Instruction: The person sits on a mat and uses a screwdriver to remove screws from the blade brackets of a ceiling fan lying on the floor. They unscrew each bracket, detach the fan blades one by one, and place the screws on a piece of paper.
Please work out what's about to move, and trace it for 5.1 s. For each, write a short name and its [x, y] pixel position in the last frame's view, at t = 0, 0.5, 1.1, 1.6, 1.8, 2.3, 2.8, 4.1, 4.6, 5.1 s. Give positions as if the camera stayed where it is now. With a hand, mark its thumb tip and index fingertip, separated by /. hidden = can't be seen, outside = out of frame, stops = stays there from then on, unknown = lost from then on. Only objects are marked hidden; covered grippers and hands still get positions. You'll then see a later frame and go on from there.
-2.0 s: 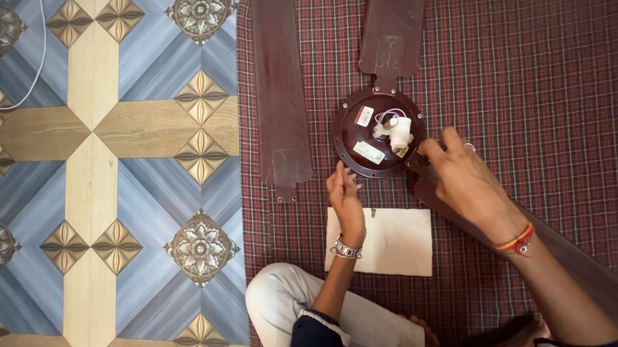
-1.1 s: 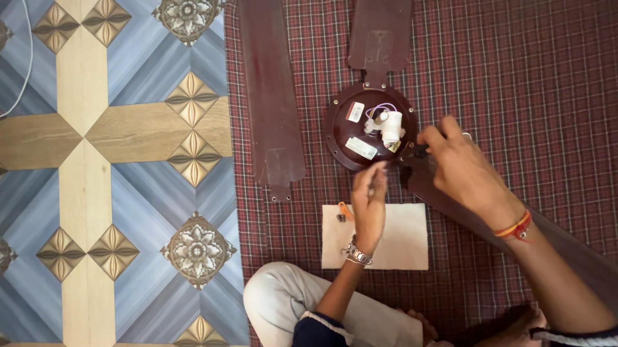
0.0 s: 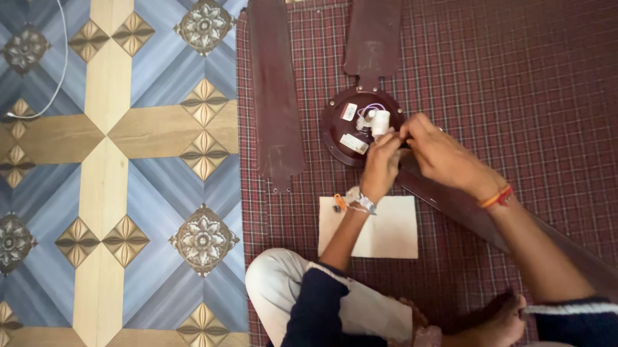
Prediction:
black-handled screwdriver: [405, 147] [397, 149] [390, 152] [386, 155] [387, 153] [390, 153] [391, 150] [395, 151] [395, 148] [403, 143]
left hand: [401, 151]/[405, 137] [403, 156]/[402, 143] [395, 152]/[396, 143] [399, 156]/[395, 149] [400, 156]/[398, 142] [396, 153]/[398, 140] [401, 153]/[402, 137] [397, 151]/[401, 135] [399, 151]/[399, 139] [404, 149]/[405, 134]
right hand: [413, 144]/[406, 133] [417, 161]/[405, 143] [396, 161]/[402, 139] [400, 169]/[397, 146] [404, 156]/[403, 140] [402, 155]/[405, 138] [397, 145]/[410, 133] [403, 162]/[400, 134] [399, 163]/[396, 130] [406, 151]/[409, 132]

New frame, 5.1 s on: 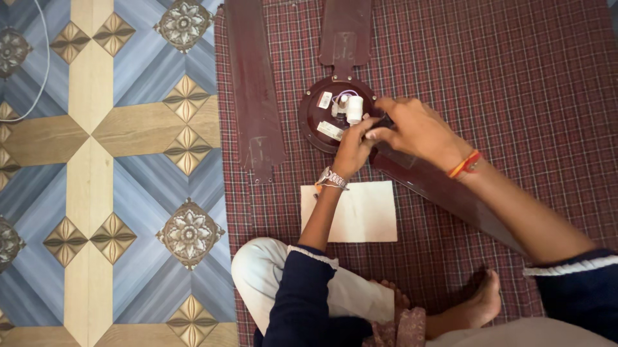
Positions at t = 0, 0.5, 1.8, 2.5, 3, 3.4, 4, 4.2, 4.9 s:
black-handled screwdriver: [380, 125] [374, 132] [364, 139] [364, 134] [366, 131] [368, 129] [368, 135] [369, 132] [376, 132]
left hand: [383, 133]/[383, 118] [380, 138]/[380, 125] [373, 142]/[376, 138] [369, 136]/[372, 127] [368, 132]/[373, 115] [372, 135]/[371, 123] [370, 139]/[368, 129] [367, 135]/[369, 124] [365, 137]/[363, 118]
right hand: [381, 132]/[384, 113] [379, 145]/[375, 118] [385, 148]/[363, 133] [385, 144]/[364, 125] [360, 132]/[361, 117] [372, 134]/[363, 118] [376, 137]/[372, 131] [371, 139]/[369, 124] [386, 128]/[378, 120]

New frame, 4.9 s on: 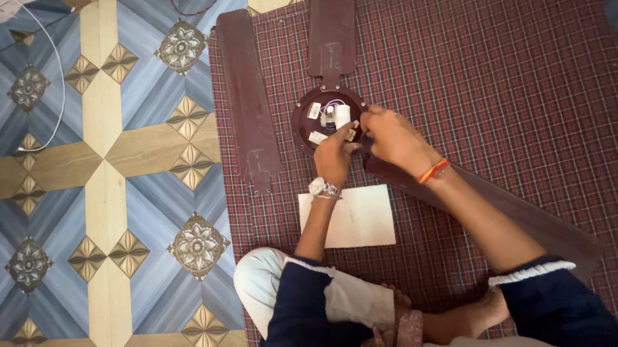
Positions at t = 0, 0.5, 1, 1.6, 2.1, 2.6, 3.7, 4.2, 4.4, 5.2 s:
black-handled screwdriver: [365, 141] [413, 117] [433, 128] [433, 129] [433, 129] [432, 129] [417, 125] [393, 105] stops
small metal screw: hidden hidden [359, 141] [358, 189] [360, 188] [360, 189] [361, 183] stops
left hand: [358, 144]/[355, 125] [364, 142]/[363, 139] [355, 151]/[357, 142] [361, 189]/[355, 185] [366, 190]/[358, 185] [368, 190]/[359, 185] [376, 170]/[367, 141] [375, 166]/[365, 141] stops
right hand: [375, 136]/[366, 128] [418, 120]/[413, 112] [446, 131]/[443, 127] [444, 131]/[442, 126] [443, 130]/[441, 126] [443, 131]/[441, 126] [426, 116]/[434, 103] [404, 97]/[407, 86] [400, 97]/[402, 87] [398, 97]/[400, 87]

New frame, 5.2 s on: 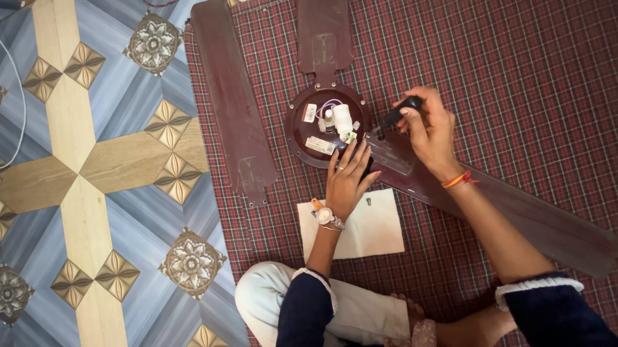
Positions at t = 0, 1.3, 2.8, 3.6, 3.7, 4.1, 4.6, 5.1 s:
black-handled screwdriver: [396, 115] [373, 127] hidden [367, 125] [367, 121] [366, 118] [363, 124] [361, 127]
left hand: [379, 174]/[368, 149] [347, 163]/[360, 150] [368, 140]/[366, 122] [371, 129]/[369, 118] [367, 129]/[365, 115] [364, 131]/[364, 109] [368, 132]/[368, 112] [367, 129]/[368, 112]
right hand: [405, 105]/[407, 93] [372, 106]/[391, 125] [368, 129]/[337, 104] [371, 134]/[359, 121] [364, 135]/[360, 103] [367, 130]/[361, 107] [368, 127]/[360, 116] [372, 133]/[350, 111]

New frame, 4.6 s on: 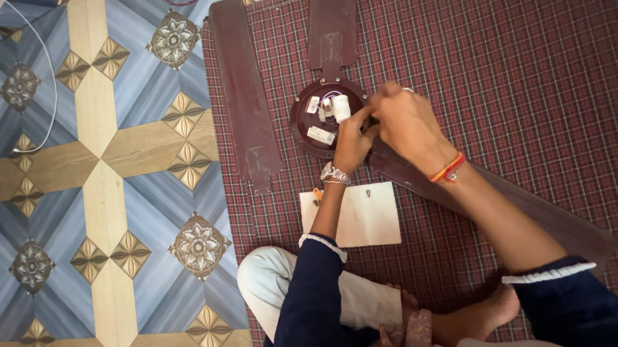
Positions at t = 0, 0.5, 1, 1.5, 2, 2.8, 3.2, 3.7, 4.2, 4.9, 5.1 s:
right hand: [375, 122]/[368, 111] [379, 127]/[357, 105] [375, 120]/[374, 105] [376, 119]/[371, 115] [369, 131]/[366, 106] [369, 122]/[377, 103] [377, 116]/[380, 103] [383, 124]/[367, 113] [377, 121]/[380, 99] [376, 131]/[378, 101] [378, 121]/[371, 111]

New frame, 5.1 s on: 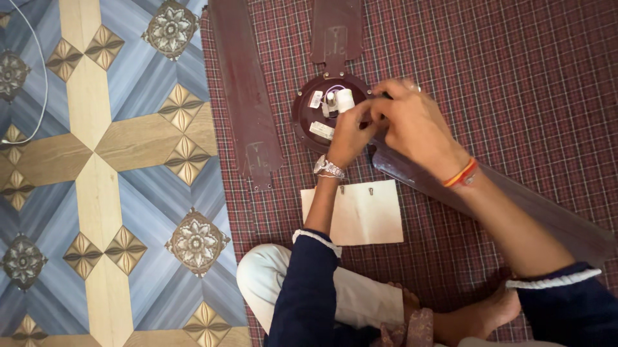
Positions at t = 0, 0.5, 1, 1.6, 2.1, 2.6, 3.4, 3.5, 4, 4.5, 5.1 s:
black-handled screwdriver: [373, 112] [374, 115] [375, 115] [374, 129] [438, 109] [435, 117] [435, 114] stops
small metal screw: hidden hidden hidden hidden hidden hidden hidden [378, 134] [360, 196] [367, 196] [368, 193]
left hand: [383, 125]/[379, 107] [382, 123]/[376, 103] [380, 124]/[379, 104] [381, 135]/[385, 121] [378, 128]/[380, 117] [371, 134]/[375, 122] [373, 125]/[367, 127] [372, 128]/[364, 133] [360, 198]/[359, 191] [370, 197]/[367, 195] [367, 193]/[362, 190]
right hand: [381, 119]/[374, 108] [382, 124]/[379, 109] [385, 121]/[386, 105] [372, 130]/[381, 88] [430, 117]/[440, 104] [433, 124]/[438, 111] stops

